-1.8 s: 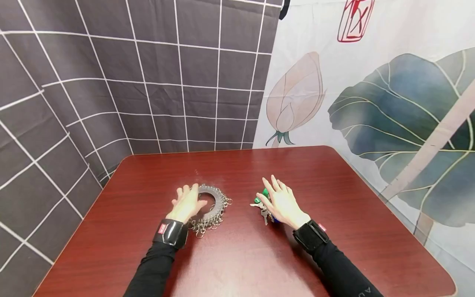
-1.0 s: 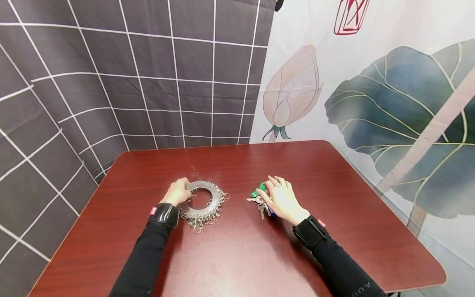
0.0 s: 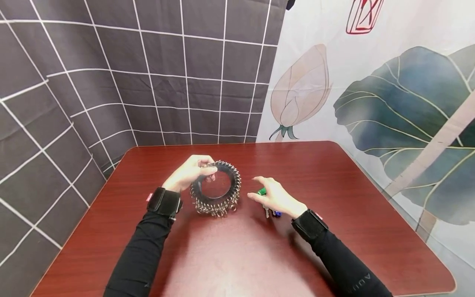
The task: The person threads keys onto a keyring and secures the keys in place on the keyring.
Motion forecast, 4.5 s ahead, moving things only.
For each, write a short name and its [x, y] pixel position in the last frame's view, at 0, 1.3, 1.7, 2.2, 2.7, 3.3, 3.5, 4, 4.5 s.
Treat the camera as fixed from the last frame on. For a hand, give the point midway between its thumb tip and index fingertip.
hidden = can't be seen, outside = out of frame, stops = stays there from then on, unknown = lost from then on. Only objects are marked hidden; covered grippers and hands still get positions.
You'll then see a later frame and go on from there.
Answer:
metal key organizer disc with small rings: [216, 186] [224, 177] [223, 176] stops
left hand: [218, 171] [225, 161] [225, 159] [224, 158] [224, 159] [225, 159] [225, 158] stops
right hand: [254, 187] [229, 198] [236, 195] [241, 194] [242, 191] [238, 195] stops

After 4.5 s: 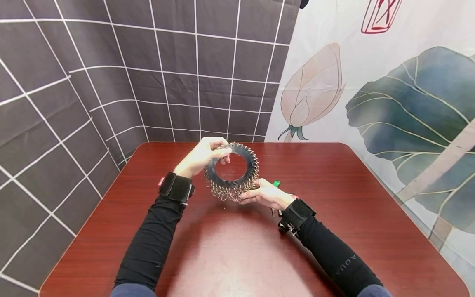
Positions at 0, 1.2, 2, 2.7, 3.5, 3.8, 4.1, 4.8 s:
metal key organizer disc with small rings: [232, 170] [234, 179] [221, 182] [211, 186] stops
left hand: [233, 153] [238, 163] [218, 165] [201, 174] [220, 191] [231, 197] [236, 194] [235, 202]
right hand: [242, 192] [283, 189] [286, 194] [286, 199] [288, 193] [286, 197] [286, 198] [285, 202]

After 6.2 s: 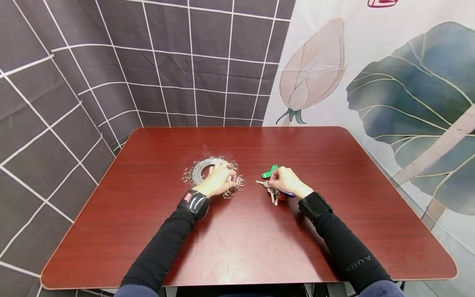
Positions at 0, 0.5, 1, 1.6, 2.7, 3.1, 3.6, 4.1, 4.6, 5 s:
silver key with red tag: [277, 195] [259, 180] [245, 183] [241, 184] [242, 186] [239, 187] [238, 188] [237, 188] [234, 186] [232, 187]
left hand: [237, 185] [239, 181] [239, 181] [236, 182] [233, 180] [232, 177] [231, 177] [230, 177] stops
right hand: [275, 184] [259, 171] [242, 178] [238, 180] [238, 180] [233, 182] stops

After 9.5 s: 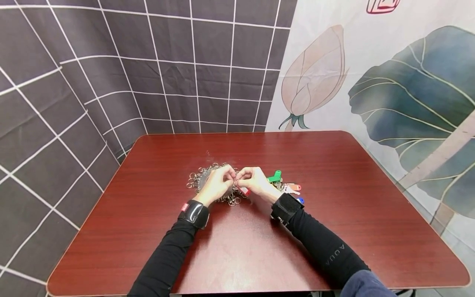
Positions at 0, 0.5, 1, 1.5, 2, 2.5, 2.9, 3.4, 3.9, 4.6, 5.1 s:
silver key with red tag: [243, 190] [243, 190] [243, 191] [242, 191] [242, 191] [245, 188] [249, 185] [249, 185] [255, 201] [250, 203] [250, 203]
left hand: [235, 181] [234, 182] [233, 182] [232, 183] [231, 183] [232, 182] [235, 182] [235, 182] [243, 192] [246, 195] [246, 188]
right hand: [238, 183] [239, 184] [238, 185] [239, 186] [237, 187] [242, 185] [248, 177] [247, 177] [251, 197] [275, 181] [275, 184]

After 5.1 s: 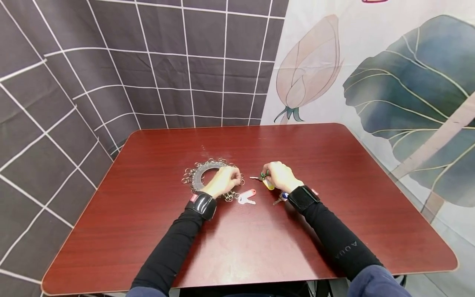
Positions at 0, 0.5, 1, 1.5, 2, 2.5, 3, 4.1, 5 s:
silver key with yellow tag: [266, 182] [260, 179] [244, 183] [245, 184] [243, 184] [242, 180] [242, 181] stops
left hand: [242, 182] [237, 178] [234, 178] stops
right hand: [270, 178] [259, 172] [239, 178] [239, 181] [235, 183] [235, 180] [235, 181] [236, 178] [237, 177]

